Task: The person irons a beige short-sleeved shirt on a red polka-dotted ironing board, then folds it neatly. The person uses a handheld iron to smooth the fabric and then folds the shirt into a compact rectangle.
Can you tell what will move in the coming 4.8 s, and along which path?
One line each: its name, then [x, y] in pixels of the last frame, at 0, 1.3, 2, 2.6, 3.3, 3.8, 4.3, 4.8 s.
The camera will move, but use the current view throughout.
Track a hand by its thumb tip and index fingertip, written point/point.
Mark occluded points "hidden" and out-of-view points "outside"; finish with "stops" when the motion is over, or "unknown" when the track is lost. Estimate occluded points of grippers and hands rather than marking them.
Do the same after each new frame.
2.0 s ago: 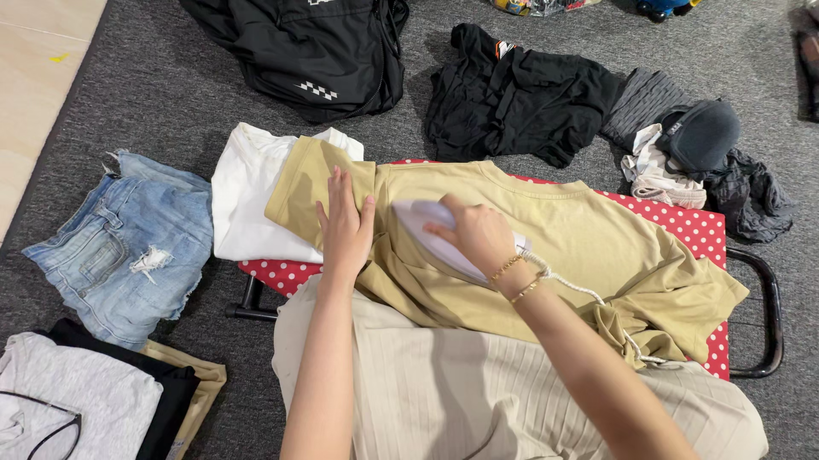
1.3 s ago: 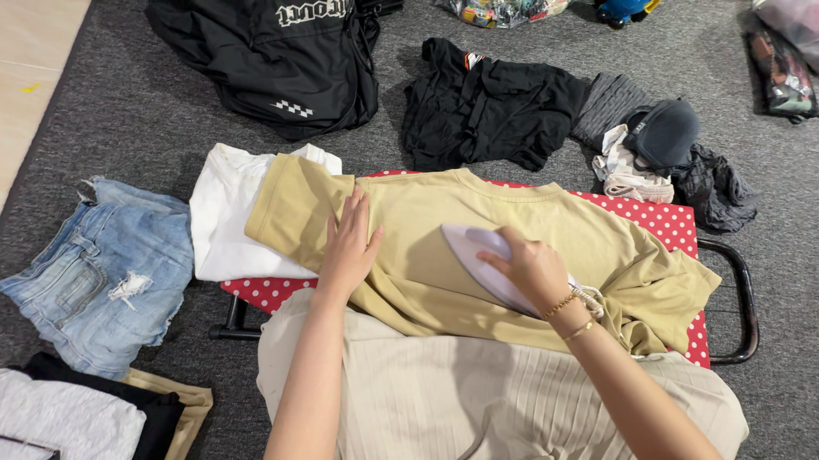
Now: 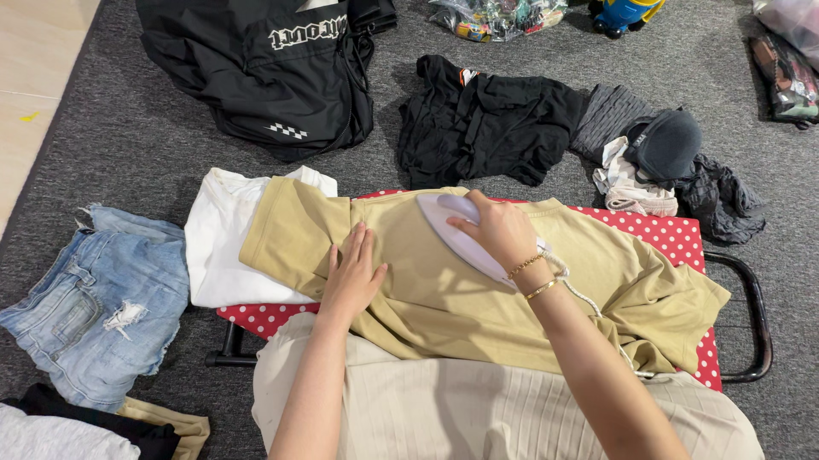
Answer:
lavender handheld iron: [472, 235] [565, 260] [584, 278] [592, 287] [705, 265] [795, 338] [758, 332] [788, 327]
left hand: [383, 267]/[366, 231] [381, 268]/[366, 231] [483, 279]/[460, 239] [492, 278]/[473, 239] [492, 279]/[475, 241] [620, 295]/[618, 257] [638, 286]/[638, 248] [630, 264]/[641, 230]
right hand: [447, 222]/[468, 203] [558, 230]/[589, 224] [579, 257]/[602, 252] [589, 275]/[615, 264] [738, 245]/[767, 242] outside [779, 300]/[809, 300] [799, 295]/outside

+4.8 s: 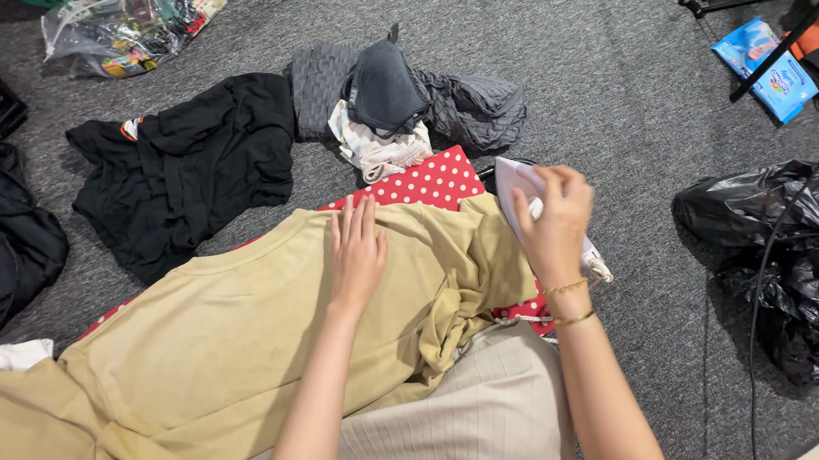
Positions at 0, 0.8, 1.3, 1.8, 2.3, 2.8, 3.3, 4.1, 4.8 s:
beige short-sleeved shirt: [262, 332] [247, 354] [227, 361] [225, 355] [224, 354] [228, 356] [232, 361] [224, 356] [234, 350]
left hand: [383, 233]/[369, 196] [249, 300]/[231, 281] [375, 337]/[367, 318] [387, 321]/[370, 305] [369, 363]/[358, 350] [356, 309]/[325, 295] [351, 296]/[309, 259] [402, 323]/[357, 273] [407, 314]/[369, 268]
right hand: [517, 194]/[535, 171] [410, 263]/[414, 242] [407, 313]/[408, 295] [437, 281]/[446, 265] [445, 252]/[466, 234] [426, 239]/[423, 211] [437, 192]/[448, 182] [455, 275]/[456, 242] [512, 246]/[527, 221]

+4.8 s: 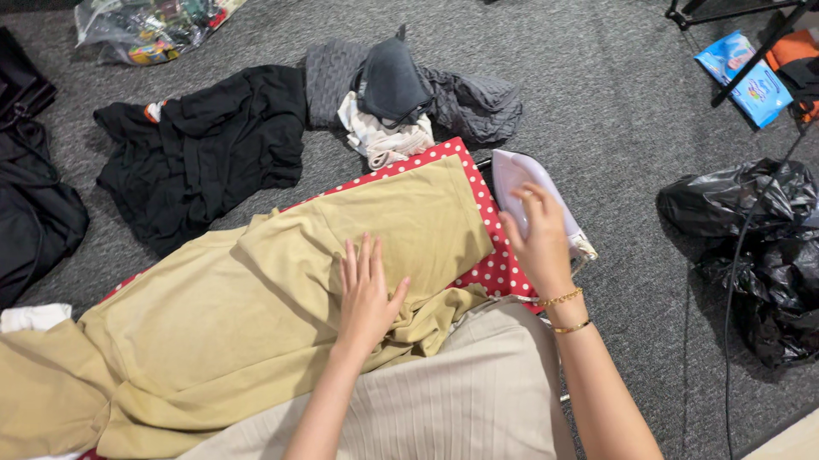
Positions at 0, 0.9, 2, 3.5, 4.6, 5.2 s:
lavender handheld iron: [532, 204] [524, 191] [411, 250] [382, 230] [438, 242] [465, 237]
left hand: [408, 279]/[374, 236] [381, 258]/[351, 218] [332, 267]/[300, 232] [327, 269]/[312, 234] [330, 268]/[314, 235] [362, 264]/[324, 230]
right hand: [503, 218]/[516, 195] [529, 178]/[548, 161] [368, 256]/[378, 230] [348, 208]/[372, 191] [407, 239]/[421, 214] [435, 227]/[449, 206]

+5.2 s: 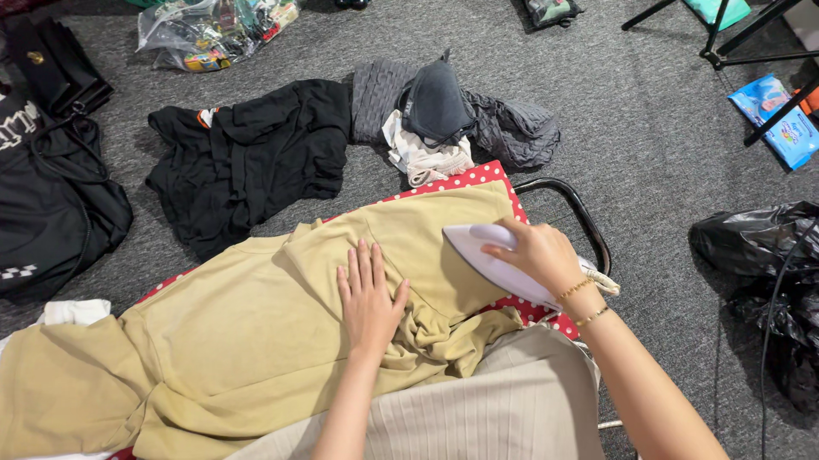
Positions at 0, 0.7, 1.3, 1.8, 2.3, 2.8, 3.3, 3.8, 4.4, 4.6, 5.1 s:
lavender handheld iron: [509, 262] [507, 278] [500, 284] [481, 270] [448, 264] [463, 279] [471, 286] [477, 277] [496, 256] [503, 271] [511, 246]
right hand: [484, 251]/[497, 231] [481, 275]/[494, 253] [473, 300]/[480, 272] [454, 268]/[469, 245] [415, 252]/[438, 234] [438, 279]/[453, 256] [442, 299]/[453, 274] [453, 277]/[465, 254] [472, 239]/[494, 223] [478, 265]/[494, 246] [490, 225]/[513, 207]

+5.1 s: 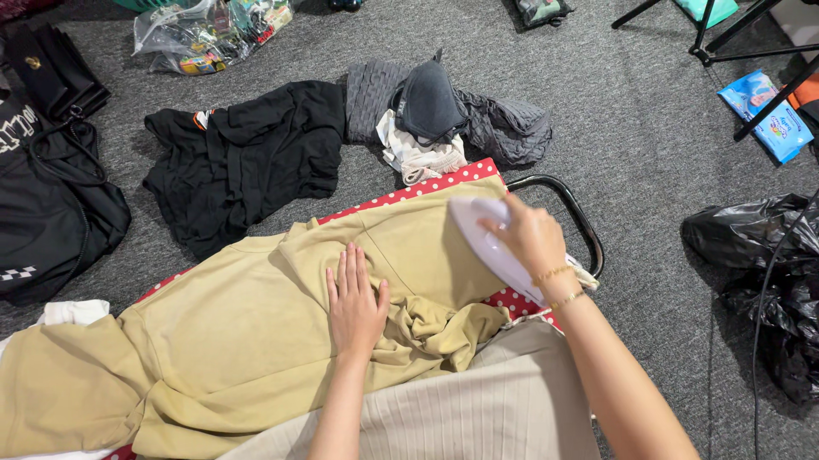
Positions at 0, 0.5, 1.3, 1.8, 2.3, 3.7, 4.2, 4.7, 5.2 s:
lavender handheld iron: [502, 245] [506, 237] [428, 241] [425, 243] [486, 239] [561, 235] [552, 237] stops
left hand: [383, 281]/[355, 248] [383, 281]/[356, 247] [383, 281]/[355, 247] [382, 282]/[354, 247] [383, 281]/[357, 246] [423, 279]/[399, 245] [361, 306]/[338, 271] [240, 348]/[192, 332] [253, 344]/[200, 330]
right hand: [481, 224]/[503, 206] [483, 204]/[513, 203] [394, 229]/[416, 212] [389, 231]/[412, 211] [463, 214]/[490, 201] [545, 208]/[569, 201] [462, 245]/[475, 228] [301, 287]/[312, 236] [318, 268]/[325, 247]

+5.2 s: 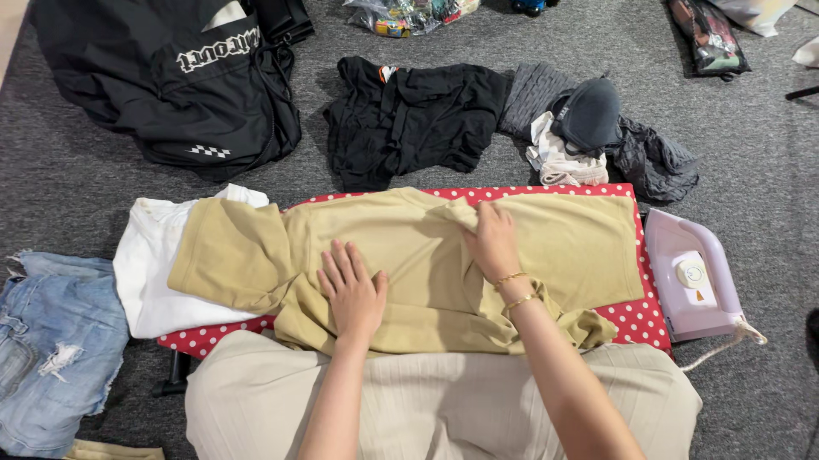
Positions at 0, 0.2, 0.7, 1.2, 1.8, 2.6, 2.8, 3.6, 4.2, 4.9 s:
beige short-sleeved shirt: [412, 268] [434, 268] [462, 272] [474, 270] [463, 268] [458, 262] [457, 261] [461, 268] stops
left hand: [382, 273]/[347, 245] [418, 277]/[391, 245] [495, 289]/[476, 253] [428, 279]/[426, 252] [407, 336]/[393, 328] [362, 250]/[338, 217] [363, 246]/[335, 212] [371, 276]/[325, 236] [460, 266]/[448, 237] [629, 277]/[632, 231]
right hand: [459, 226]/[472, 210] [509, 227]/[526, 214] [586, 250]/[616, 230] [447, 289]/[452, 278] [434, 331]/[435, 322] [458, 236]/[489, 201] [456, 233]/[491, 196] [453, 267]/[492, 220] [602, 258]/[621, 237] [705, 259]/[724, 254]

